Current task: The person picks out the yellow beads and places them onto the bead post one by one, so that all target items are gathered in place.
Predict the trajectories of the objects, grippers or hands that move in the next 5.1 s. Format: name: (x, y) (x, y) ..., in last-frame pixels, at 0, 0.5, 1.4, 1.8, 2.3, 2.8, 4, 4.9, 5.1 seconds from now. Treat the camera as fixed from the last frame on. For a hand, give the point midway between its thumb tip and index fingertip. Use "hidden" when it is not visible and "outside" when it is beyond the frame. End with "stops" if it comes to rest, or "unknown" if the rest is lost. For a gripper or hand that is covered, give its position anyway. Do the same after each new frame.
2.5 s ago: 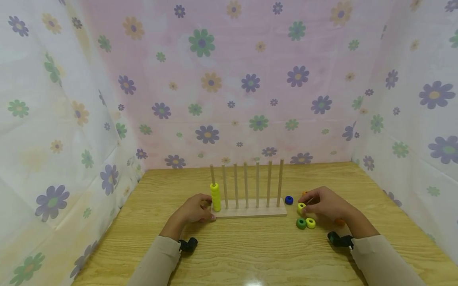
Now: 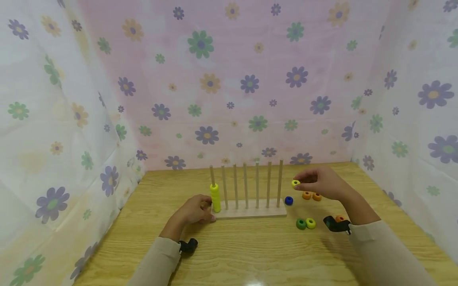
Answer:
yellow bead: (296, 184) (294, 176) (288, 165) (284, 162) (279, 159) (269, 159) (246, 160) (230, 158) (227, 159)
right hand: (299, 185) (298, 178) (292, 168) (289, 164) (283, 161) (273, 160) (249, 162) (234, 160) (232, 161)

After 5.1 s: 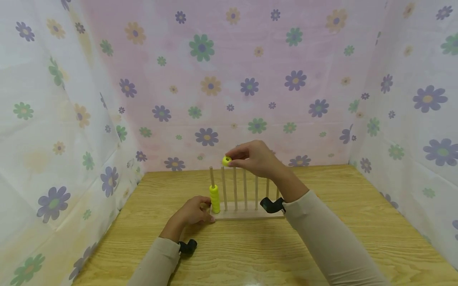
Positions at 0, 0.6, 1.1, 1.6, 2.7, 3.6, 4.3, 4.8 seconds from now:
yellow bead: (227, 160) (219, 160) (214, 163) (212, 164) (210, 165) hidden (213, 184) (213, 184)
right hand: (231, 162) (224, 160) (219, 163) (216, 164) (215, 166) unknown

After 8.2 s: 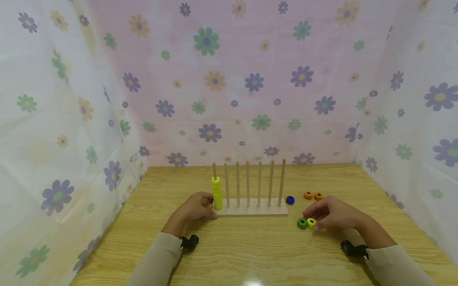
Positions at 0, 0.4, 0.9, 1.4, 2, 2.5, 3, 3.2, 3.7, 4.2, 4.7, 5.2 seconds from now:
yellow bead: (311, 223) (311, 223) (311, 222) (309, 217) (303, 208) (294, 197) (287, 190) (284, 189) (274, 183) (268, 177) (258, 170) (249, 164)
right hand: (314, 221) (314, 222) (314, 222) (313, 217) (307, 209) (299, 198) (291, 191) (288, 190) (279, 185) (272, 179) (264, 171) (255, 166)

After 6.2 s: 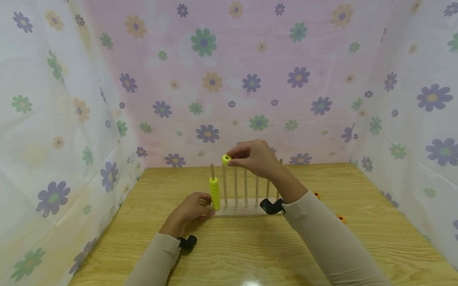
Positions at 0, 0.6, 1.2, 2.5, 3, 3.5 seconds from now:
yellow bead: (226, 159) (219, 160) (213, 161) (211, 161) (211, 162) (213, 176)
right hand: (231, 161) (223, 162) (217, 162) stops

